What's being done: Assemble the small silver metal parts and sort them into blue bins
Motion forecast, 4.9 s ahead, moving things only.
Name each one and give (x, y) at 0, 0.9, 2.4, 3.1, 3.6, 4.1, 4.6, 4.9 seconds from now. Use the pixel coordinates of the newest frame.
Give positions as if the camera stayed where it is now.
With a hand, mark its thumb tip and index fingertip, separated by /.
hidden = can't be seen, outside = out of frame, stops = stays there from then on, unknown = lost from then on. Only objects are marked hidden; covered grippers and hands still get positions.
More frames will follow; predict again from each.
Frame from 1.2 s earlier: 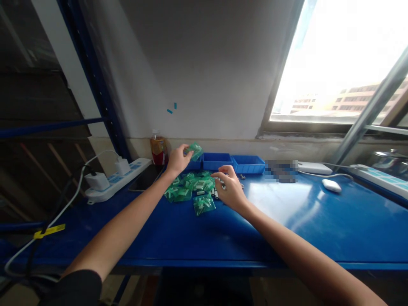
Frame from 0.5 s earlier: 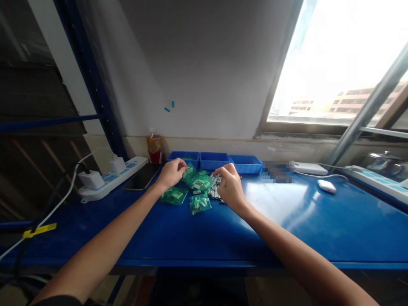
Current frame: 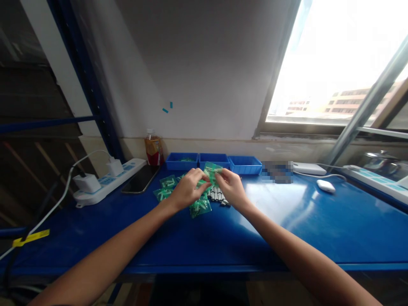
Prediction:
small green plastic bag: (212, 173) (204, 180) (206, 178) (204, 176) (191, 166) (181, 159) stops
small green plastic bag: (202, 184) (202, 184) (202, 184) (202, 184) (202, 184) (200, 183) (206, 177) (202, 178)
left hand: (210, 181)/(208, 184) (203, 170)/(204, 183) stops
right hand: (215, 174)/(212, 178) (215, 182)/(205, 176) (216, 182)/(204, 179) (217, 180)/(205, 176) (212, 182)/(207, 175) (200, 194)/(196, 189) (212, 178)/(207, 177) (211, 185)/(201, 177)

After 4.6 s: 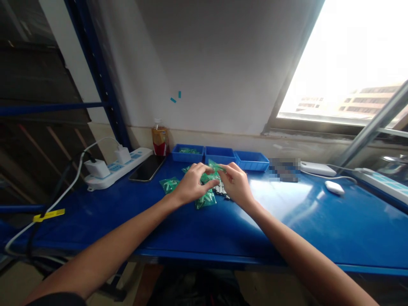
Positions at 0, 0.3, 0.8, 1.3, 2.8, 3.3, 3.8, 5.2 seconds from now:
small green plastic bag: (213, 170) (209, 171) (209, 178) (192, 152) (192, 150) (192, 150) (192, 150) hidden
small green plastic bag: hidden hidden hidden (209, 177) (209, 165) (212, 178) (209, 177) (224, 170)
left hand: (214, 178)/(214, 175) (208, 167)/(207, 172) (209, 166)/(211, 177) (202, 154)/(196, 161) (209, 163)/(205, 161) (212, 164)/(212, 175) (207, 166)/(201, 169) (220, 179)/(226, 173)
right hand: (219, 171)/(214, 170) (217, 178)/(208, 170) (217, 175)/(210, 170) (212, 178)/(208, 168) (216, 176)/(212, 168) (221, 173)/(211, 168) (222, 172)/(220, 163) (226, 164)/(224, 172)

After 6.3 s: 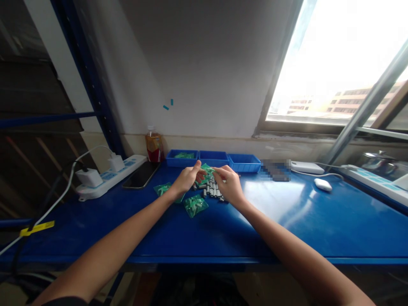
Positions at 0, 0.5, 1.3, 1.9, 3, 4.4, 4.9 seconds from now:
small green plastic bag: (206, 174) (209, 174) (201, 160) (185, 156) stops
small green plastic bag: hidden hidden (202, 178) (201, 179) (205, 174) (214, 171) (208, 174)
left hand: (202, 163)/(207, 176) (208, 174)/(210, 173) (199, 157)/(197, 165) (197, 173)/(200, 172) (204, 165)/(205, 167) (210, 178)/(213, 175) (206, 172)/(205, 172)
right hand: (215, 173)/(209, 170) (215, 169)/(212, 177) (218, 177)/(208, 169) (222, 183)/(209, 177) (216, 176)/(207, 170) (217, 173)/(212, 174) (214, 175)/(209, 173)

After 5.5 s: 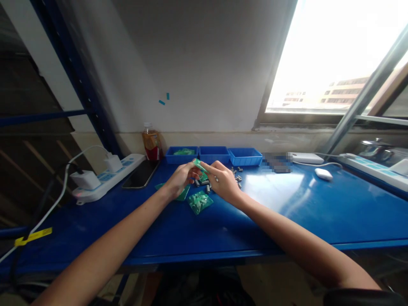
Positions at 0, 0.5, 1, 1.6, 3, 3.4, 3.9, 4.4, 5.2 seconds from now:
small green plastic bag: (200, 171) (210, 171) (202, 173) (213, 171) (203, 171) (212, 175) (216, 170) (214, 170) (197, 152)
left hand: (196, 160)/(201, 169) (207, 177)/(213, 169) (200, 165)/(205, 174) (211, 182)/(218, 174) (204, 174)/(203, 162) (208, 178)/(214, 171) (207, 168)/(211, 176) (211, 179)/(216, 174) (193, 154)/(193, 158)
right hand: (210, 172)/(200, 163) (215, 167)/(212, 175) (214, 175)/(203, 168) (214, 168)/(210, 168) (212, 175)/(209, 174) (215, 169)/(212, 172) (223, 167)/(217, 166) (218, 164)/(214, 174) (216, 174)/(209, 166)

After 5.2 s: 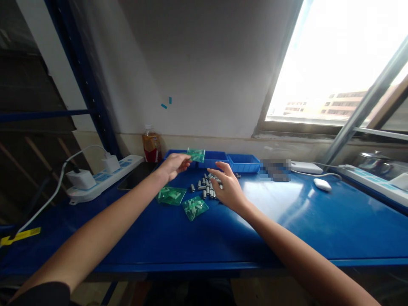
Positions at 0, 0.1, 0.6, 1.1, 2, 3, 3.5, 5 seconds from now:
small green plastic bag: (196, 156) (189, 151) (183, 155) stops
small green plastic bag: (171, 196) (171, 196) (171, 196) (171, 196) (192, 183) (196, 182) (200, 179) (191, 188)
left hand: (192, 157)/(191, 161) (186, 149)/(184, 153) (177, 164)/(181, 159) (173, 184)/(173, 179) (196, 184)/(191, 166) (194, 175)/(197, 184) (203, 188)/(202, 179) (194, 176)/(193, 169)
right hand: (214, 179)/(206, 170) (214, 179)/(208, 171) (209, 183)/(206, 177) (205, 190)/(204, 183) (204, 179)/(200, 193) (209, 185)/(200, 184) (209, 180)/(203, 181) (195, 212)/(195, 197)

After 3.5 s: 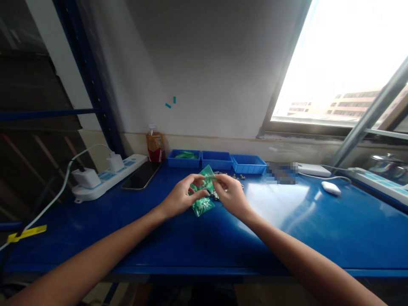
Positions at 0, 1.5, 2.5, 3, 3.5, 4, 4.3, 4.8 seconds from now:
small green plastic bag: (205, 180) (195, 189) (210, 177) (209, 182) (210, 187) (209, 183) (214, 177) (174, 142)
left hand: (207, 190)/(206, 180) (197, 176)/(197, 170) (198, 178)/(202, 172) (204, 180)/(202, 180) (207, 186)/(206, 187) (201, 184)/(208, 183) (208, 186)/(210, 184) (177, 144)/(173, 148)
right hand: (213, 181)/(207, 182) (198, 213)/(198, 198) (214, 177)/(212, 180) (215, 178)/(215, 179) (218, 190)/(212, 179) (214, 175)/(213, 176) (216, 178)/(215, 174) (205, 195)/(200, 186)

